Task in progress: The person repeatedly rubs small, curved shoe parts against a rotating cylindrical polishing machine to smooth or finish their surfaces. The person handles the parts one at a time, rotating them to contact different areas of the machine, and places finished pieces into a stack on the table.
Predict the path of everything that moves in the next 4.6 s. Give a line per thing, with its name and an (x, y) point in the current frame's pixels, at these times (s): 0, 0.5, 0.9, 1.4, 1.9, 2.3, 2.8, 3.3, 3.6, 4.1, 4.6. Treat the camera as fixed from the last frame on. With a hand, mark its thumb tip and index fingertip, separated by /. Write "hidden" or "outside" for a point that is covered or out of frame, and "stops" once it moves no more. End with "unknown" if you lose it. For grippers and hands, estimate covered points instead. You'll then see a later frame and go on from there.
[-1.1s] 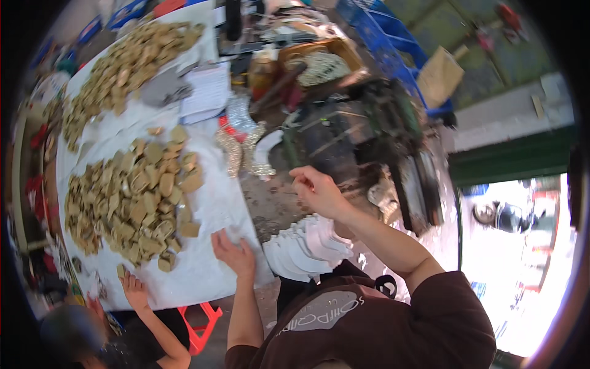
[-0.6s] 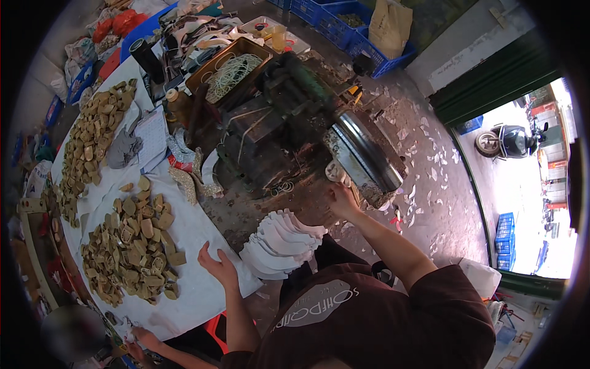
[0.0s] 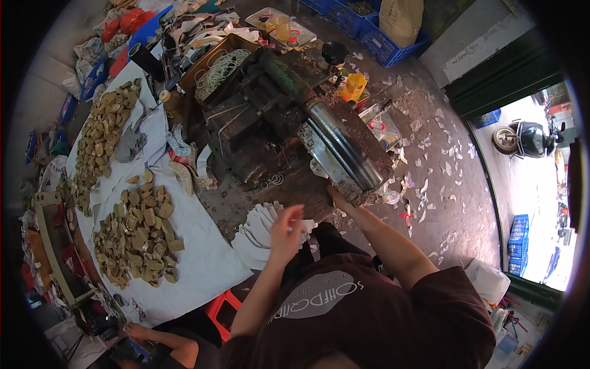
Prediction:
wooden stick with glue-coated tip: hidden hidden hidden (283, 207) (304, 211) (301, 222) (312, 198) (314, 180) (312, 177) (305, 170) (303, 168)
left hand: (298, 220)/(299, 207) (336, 204)/(331, 193) (320, 186)/(329, 180) (292, 235)/(295, 234) (288, 241)/(290, 235) (280, 248)/(283, 239) (294, 220)/(299, 214) (285, 213)/(282, 208) (280, 208)/(279, 202) (272, 197)/(274, 207) (269, 199)/(269, 208)
right hand: (326, 187)/(329, 176) (334, 182)/(336, 171) (339, 176)/(337, 165) (336, 193)/(333, 182) (345, 237)/(339, 221) (393, 201)/(386, 178) (393, 207)/(392, 199) (283, 206)/(275, 187) (278, 201)/(272, 182) (276, 201)/(269, 184) (275, 196)/(270, 181)

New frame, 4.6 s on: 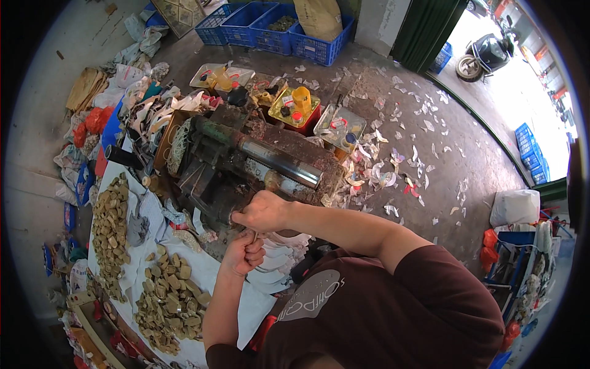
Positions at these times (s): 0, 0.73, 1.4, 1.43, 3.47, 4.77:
wooden stick with glue-coated tip: (267, 194) (263, 192) (283, 215) (284, 215) (297, 211) (272, 198)
left hand: (252, 230)/(253, 237) (252, 230)/(259, 231) (268, 251)/(269, 262) (268, 250)/(269, 261) (302, 246)/(306, 246) (248, 290)/(237, 286)
right hand: (255, 226)/(246, 216) (247, 223)/(242, 216) (269, 248)/(256, 240) (268, 247)/(256, 238) (285, 232)/(280, 228) (283, 197)/(275, 189)

